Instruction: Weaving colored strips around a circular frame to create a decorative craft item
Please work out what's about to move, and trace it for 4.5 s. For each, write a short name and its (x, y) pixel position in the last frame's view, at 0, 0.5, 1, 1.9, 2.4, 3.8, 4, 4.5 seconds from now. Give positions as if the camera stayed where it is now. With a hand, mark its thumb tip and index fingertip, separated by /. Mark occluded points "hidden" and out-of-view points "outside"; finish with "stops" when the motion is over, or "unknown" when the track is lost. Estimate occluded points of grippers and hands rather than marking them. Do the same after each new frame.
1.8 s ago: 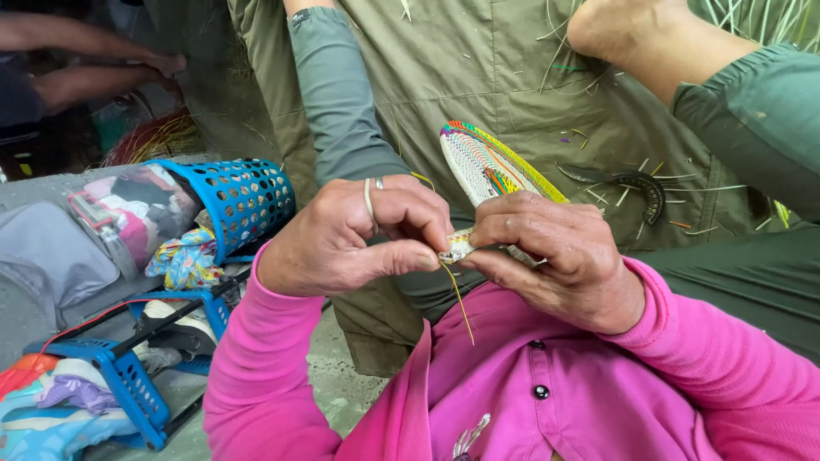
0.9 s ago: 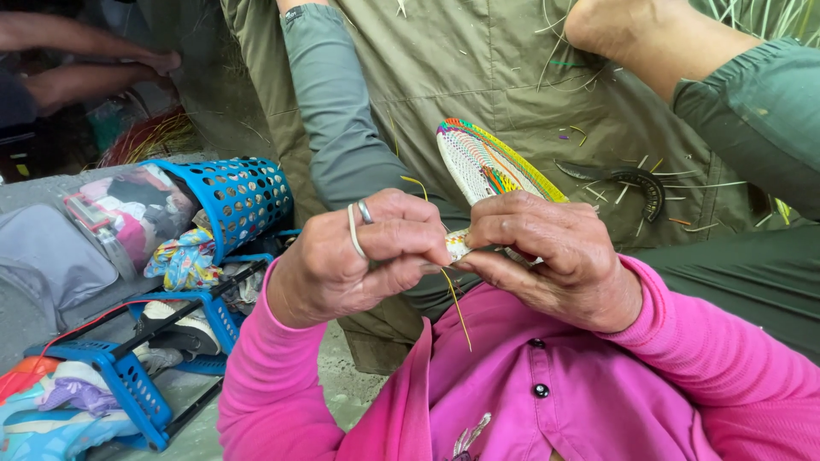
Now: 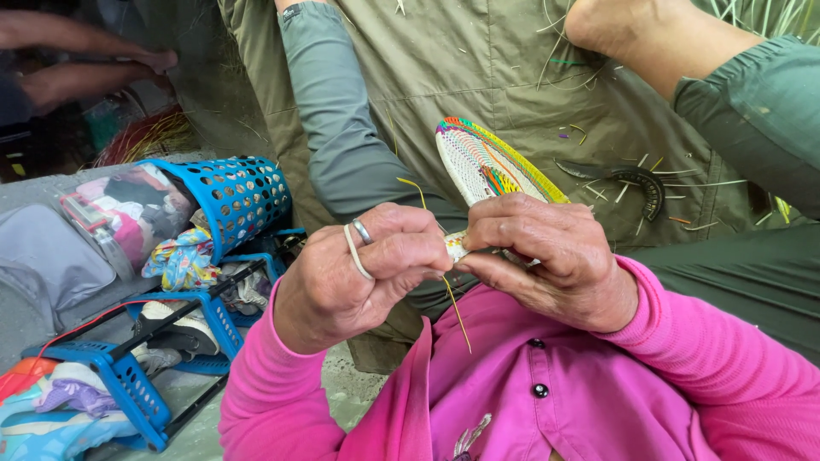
round woven fan with colored rim: (502, 186) (503, 187) (506, 187) (485, 198) (477, 233) (481, 220) (476, 211) (452, 201)
yellow weaving strip: (454, 297) (454, 298) (461, 285) (469, 263) (489, 302) (432, 279) (409, 244) (418, 239)
thin wooden needle stick: hidden hidden (593, 231) (586, 262) (581, 281) hidden hidden hidden
left hand: (436, 266)/(441, 254) (442, 268)/(433, 257) (448, 255)/(453, 234) (455, 265)/(463, 237) (472, 288)/(465, 253) (401, 249)/(401, 217) (400, 247)/(399, 218) (405, 233)/(389, 220)
right hand: (463, 265)/(474, 244) (461, 265)/(472, 245) (466, 256)/(477, 245) (494, 265)/(494, 240) (492, 264)/(492, 256) (436, 266)/(437, 265) (431, 268)/(433, 267) (440, 264)/(429, 252)

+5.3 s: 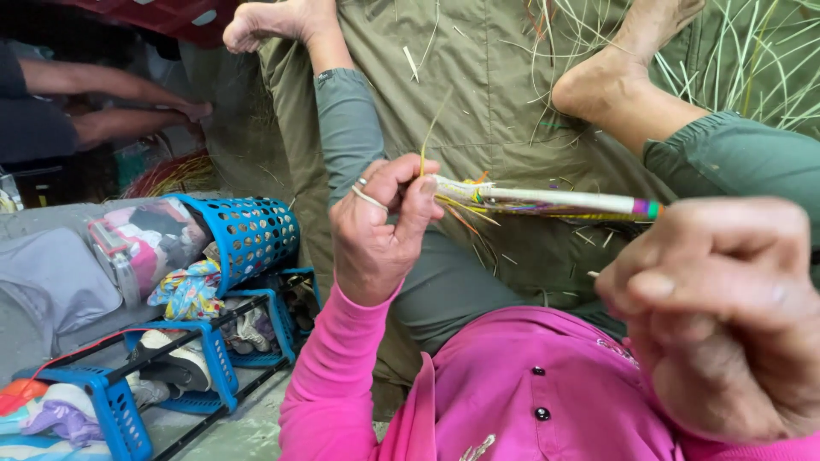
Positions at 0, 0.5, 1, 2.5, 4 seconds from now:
round woven fan with colored rim: (551, 202) (615, 250) (624, 249) (636, 232) (648, 245)
yellow weaving strip: (425, 147) (453, 194) (447, 188) (458, 201) (504, 268)
left hand: (428, 183)/(427, 167) (458, 224)/(461, 212) (459, 218)/(468, 211) (481, 217)/(489, 208) (485, 224)/(490, 218)
right hand: (695, 327)/(650, 290) (504, 251)/(491, 225) (510, 265)/(492, 221) (513, 237)/(495, 215) (531, 237)/(505, 226)

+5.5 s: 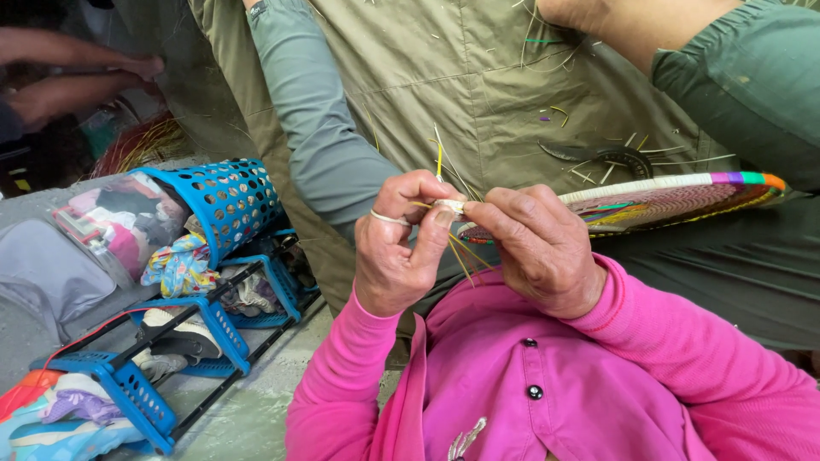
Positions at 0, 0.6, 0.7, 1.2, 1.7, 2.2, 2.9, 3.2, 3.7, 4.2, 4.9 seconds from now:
round woven fan with colored rim: (638, 205) (633, 210) (633, 209) (640, 210) (654, 204) (647, 205) (651, 200) stops
yellow weaving strip: (439, 166) (431, 244) (432, 245) (435, 247) (446, 252) (441, 245) (417, 214) (441, 255) (432, 241) (471, 236) (434, 236)
left hand: (446, 204)/(441, 195) (447, 217)/(455, 204) (446, 216)/(457, 203) (446, 217)/(445, 207) (438, 235)/(445, 201) (441, 238)/(450, 212) (453, 234)/(458, 219) (439, 248)/(459, 214) (437, 235)/(447, 234) (445, 241)/(448, 240) (434, 252)/(417, 247)
right hand: (488, 213)/(465, 208) (491, 220)/(468, 216) (492, 218)/(469, 215) (492, 219)/(468, 217) (495, 241)/(475, 213) (497, 241)/(465, 216) (489, 243)/(478, 225) (492, 237)/(488, 225) (492, 245)/(482, 231) (491, 248)/(481, 237) (478, 250)/(481, 238)

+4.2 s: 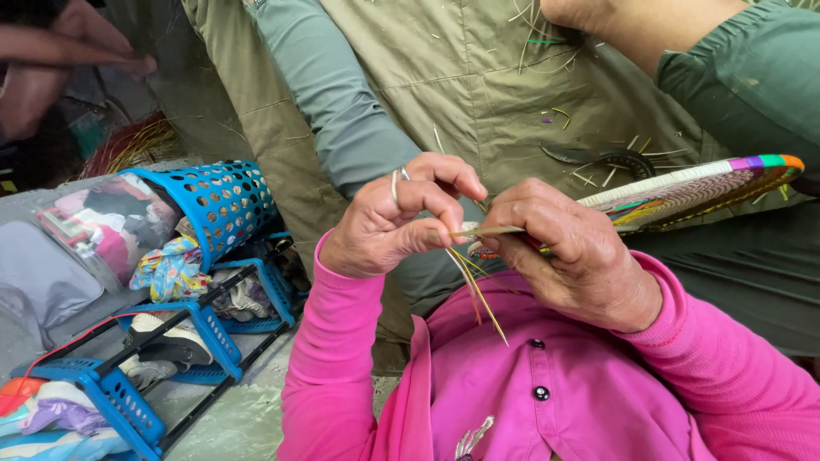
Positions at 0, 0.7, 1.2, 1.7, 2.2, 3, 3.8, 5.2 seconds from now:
round woven fan with colored rim: (664, 199) (659, 197) (656, 195) (657, 196) (662, 198) (637, 216) (559, 222) (649, 199)
yellow weaving strip: (477, 233) (438, 233) (436, 234) (438, 237) (482, 280) (485, 264) (483, 265) (430, 173)
left hand: (451, 238)/(453, 237) (439, 249)/(422, 244) (433, 245)/(416, 244) (434, 246)/(421, 244) (456, 240)/(442, 233) (463, 253)/(457, 181) (452, 236)/(448, 216) (455, 212)/(463, 181)
right hand: (495, 246)/(486, 235) (482, 248)/(486, 236) (481, 248)/(485, 235) (479, 247)/(488, 240) (482, 239)/(494, 217) (497, 233)/(500, 227) (597, 236)/(623, 203) (512, 227)/(506, 206)

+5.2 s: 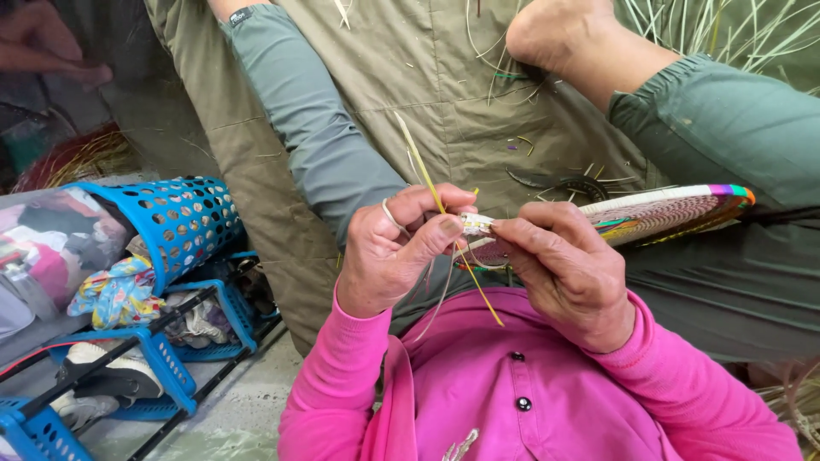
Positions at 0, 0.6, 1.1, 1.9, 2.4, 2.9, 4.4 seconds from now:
yellow weaving strip: (433, 192) (439, 198) (440, 207) (451, 201) (428, 222) (432, 207) (473, 271)
left hand: (456, 229)/(463, 201) (466, 234)/(479, 211) (469, 234)/(481, 214) (474, 238)/(481, 215) (469, 240)/(476, 226) (460, 245)/(474, 223) (467, 268)/(454, 267)
right hand: (504, 245)/(501, 225) (512, 247)/(502, 226) (516, 247)/(504, 228) (511, 250)/(502, 228) (494, 253)/(496, 238) (511, 263)/(490, 235) (502, 255)/(505, 242)

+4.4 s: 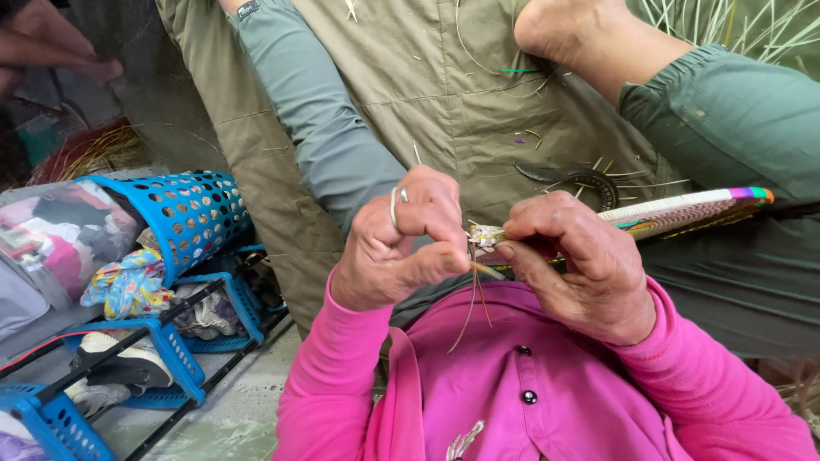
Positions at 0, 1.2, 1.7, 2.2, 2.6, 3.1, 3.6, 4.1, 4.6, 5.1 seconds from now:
round woven fan with colored rim: (638, 219) (651, 217) (648, 216) (658, 214) (663, 214) (649, 215) (642, 211) (652, 206) stops
yellow weaving strip: (477, 266) (467, 242) (467, 243) (468, 235) (470, 235) (511, 226) (497, 211) (457, 206) (458, 201) (464, 208)
thin wooden needle stick: hidden hidden hidden (583, 250) (566, 253) (617, 252) (617, 248) stops
left hand: (471, 263)/(458, 263) (443, 256)/(433, 252) (452, 254)/(439, 250) (475, 252)/(461, 228) (500, 260)/(484, 222) (480, 237)/(470, 206) (481, 216)/(472, 200) (466, 213)/(470, 197) (463, 213)/(472, 189) (470, 216)/(480, 196)
right hand: (508, 250)/(510, 237) (498, 259)/(514, 249) (495, 256)/(514, 248) (510, 240)/(519, 223) (512, 246)/(516, 232) (552, 232)/(554, 228) (510, 272)/(525, 212) (503, 235)/(502, 209) (505, 235)/(498, 208) (502, 235)/(495, 213)

